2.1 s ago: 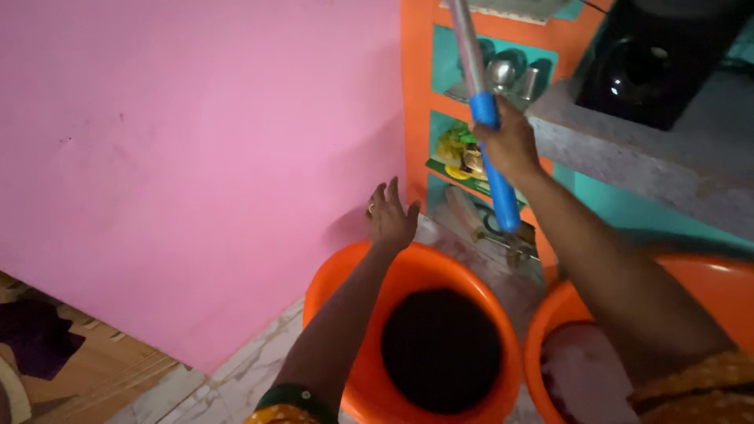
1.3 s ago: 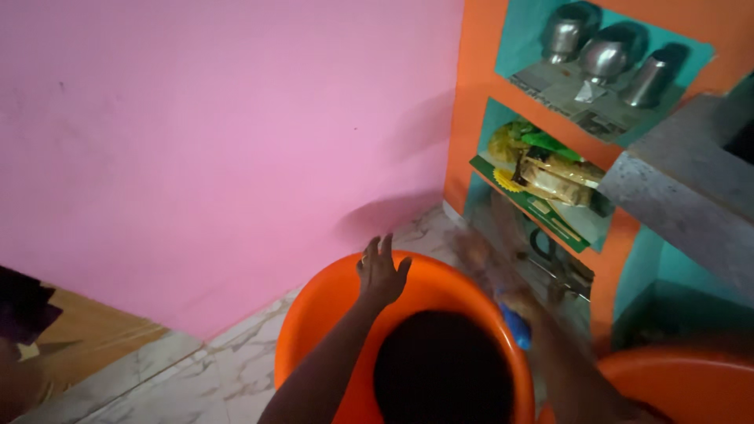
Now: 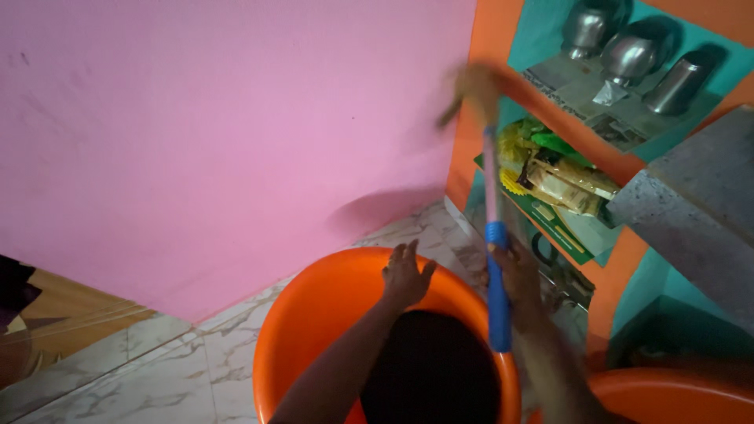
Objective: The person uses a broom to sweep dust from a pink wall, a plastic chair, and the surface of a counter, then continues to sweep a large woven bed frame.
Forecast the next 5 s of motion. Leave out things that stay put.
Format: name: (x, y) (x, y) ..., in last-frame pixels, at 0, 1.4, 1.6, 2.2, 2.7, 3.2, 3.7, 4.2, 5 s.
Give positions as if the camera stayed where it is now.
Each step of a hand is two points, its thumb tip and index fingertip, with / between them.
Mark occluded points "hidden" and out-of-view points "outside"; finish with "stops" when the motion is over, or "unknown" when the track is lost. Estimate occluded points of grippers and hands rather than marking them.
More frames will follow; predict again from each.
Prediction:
grass broom with blue handle: (491, 177) (486, 296) (474, 263) (472, 241) (313, 272) (116, 381) (347, 244) (427, 213) (107, 338)
left hand: (434, 265)/(414, 240) (417, 293)/(399, 275) (418, 288)/(400, 270) (381, 280)/(362, 260) (266, 322)/(244, 303) (159, 375)/(130, 365) (240, 316)/(215, 307) (305, 284)/(280, 272) (199, 307)/(182, 315)
right hand: (492, 253)/(497, 234) (486, 313)/(490, 321) (489, 313)/(493, 320) (485, 273)/(484, 280) (323, 290)/(326, 296) (166, 391)/(178, 389) (344, 282)/(352, 279) (406, 263)/(412, 260) (267, 343)/(232, 320)

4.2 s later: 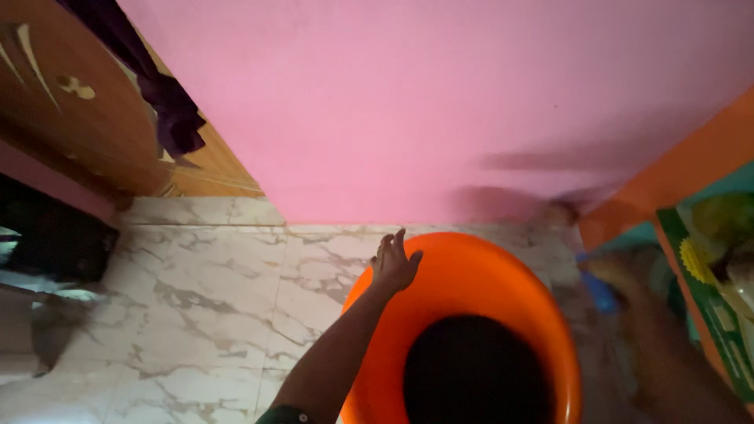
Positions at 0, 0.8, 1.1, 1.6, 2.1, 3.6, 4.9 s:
grass broom with blue handle: (576, 245) (255, 222) (299, 145) (369, 108) (379, 104) (536, 215) (561, 239)
left hand: (421, 254)/(401, 230) (331, 232)/(312, 229) (324, 216)/(303, 194) (295, 209)/(266, 189) (305, 189)/(272, 171) (424, 184)/(395, 156) (439, 213)/(418, 179)
right hand: (523, 283)/(528, 281) (384, 304)/(366, 267) (397, 235)/(398, 194) (441, 173)/(442, 133) (472, 149)/(458, 111) (593, 243)/(575, 211) (628, 319)/(636, 286)

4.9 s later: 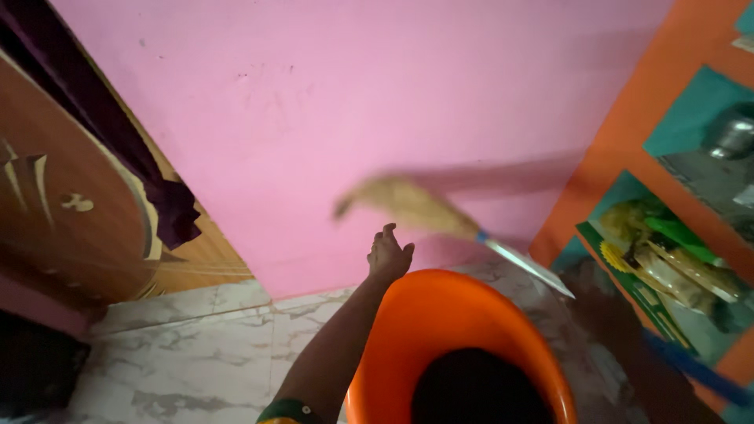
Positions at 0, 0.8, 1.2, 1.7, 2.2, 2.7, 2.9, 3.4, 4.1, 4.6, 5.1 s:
grass broom with blue handle: (507, 253) (436, 243) (452, 234) (488, 246) (559, 116) (539, 200) (505, 264) (451, 167) (593, 166) (679, 119) outside
left hand: (412, 247)/(391, 225) (351, 274)/(336, 259) (368, 265)/(354, 247) (405, 262)/(390, 245) (424, 236)/(409, 219) (426, 249)/(411, 232) (415, 256)/(400, 239) (393, 248)/(378, 230) (458, 238)/(444, 214) (500, 189)/(484, 163) (552, 149)/(528, 137)
right hand: (569, 302)/(567, 275) (420, 287)/(412, 297) (443, 251)/(427, 258) (473, 257)/(466, 272) (541, 139)/(523, 151) (514, 219)/(506, 231) (504, 246)/(496, 252) (421, 230)/(432, 233) (561, 220)/(557, 232) (648, 170)/(648, 186) (688, 56)/(686, 65)

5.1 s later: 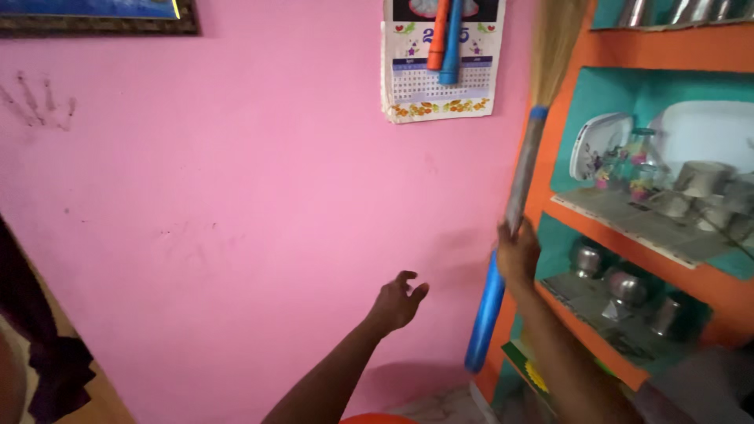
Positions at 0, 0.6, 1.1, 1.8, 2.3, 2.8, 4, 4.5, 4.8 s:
grass broom with blue handle: (528, 159) (529, 112) (565, 64) (515, 37) (490, 55) (498, 88) (489, 335) outside outside
left hand: (428, 288)/(413, 276) (496, 225)/(501, 238) (483, 212)/(478, 213) (446, 210)/(438, 202) (403, 219)/(395, 207) (369, 253)/(363, 238) (382, 417)/(380, 394) outside outside
right hand: (499, 218)/(504, 222) (488, 205)/(496, 206) (511, 184)/(528, 171) (507, 142)/(525, 116) (476, 153)/(488, 138) (475, 189)/(486, 183) outside outside outside

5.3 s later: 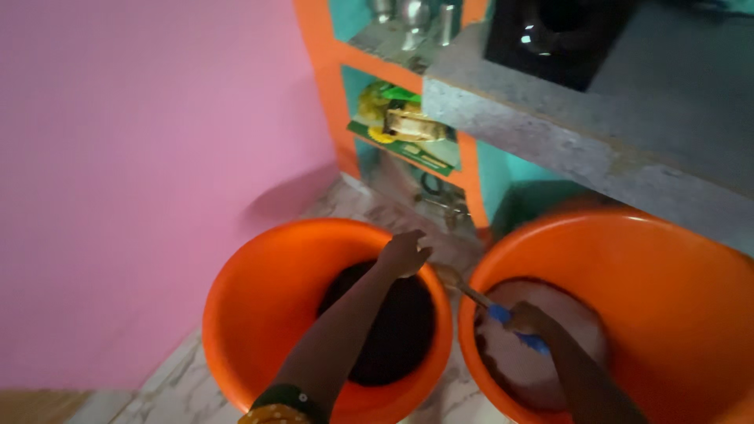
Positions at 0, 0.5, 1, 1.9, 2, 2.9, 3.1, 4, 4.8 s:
grass broom with blue handle: (471, 293) (494, 276) (555, 391) outside outside hidden hidden hidden hidden
left hand: (430, 251)/(423, 234) (458, 286)/(460, 270) outside/(622, 403) outside unknown
right hand: (504, 313)/(504, 305) (573, 359)/(565, 331) outside unknown

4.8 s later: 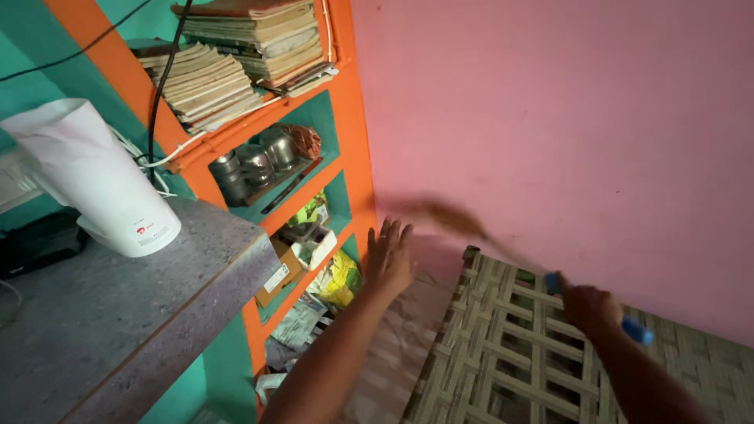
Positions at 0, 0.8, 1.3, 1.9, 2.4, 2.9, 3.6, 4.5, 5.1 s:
grass broom with blue handle: (509, 253) (515, 131) (516, 239) (628, 253) (673, 228) (752, 283) outside outside outside
left hand: (414, 261)/(408, 224) (413, 264)/(411, 230) (408, 276)/(404, 243) (452, 291)/(444, 252) (493, 289)/(486, 246) (552, 312)/(555, 268) (644, 320)/(651, 265) (699, 355)/(705, 293) (700, 384)/(705, 323)
right hand: (561, 309)/(560, 267) (568, 213)/(579, 180) (590, 285)/(582, 254) (705, 339)/(723, 309) outside outside outside outside outside

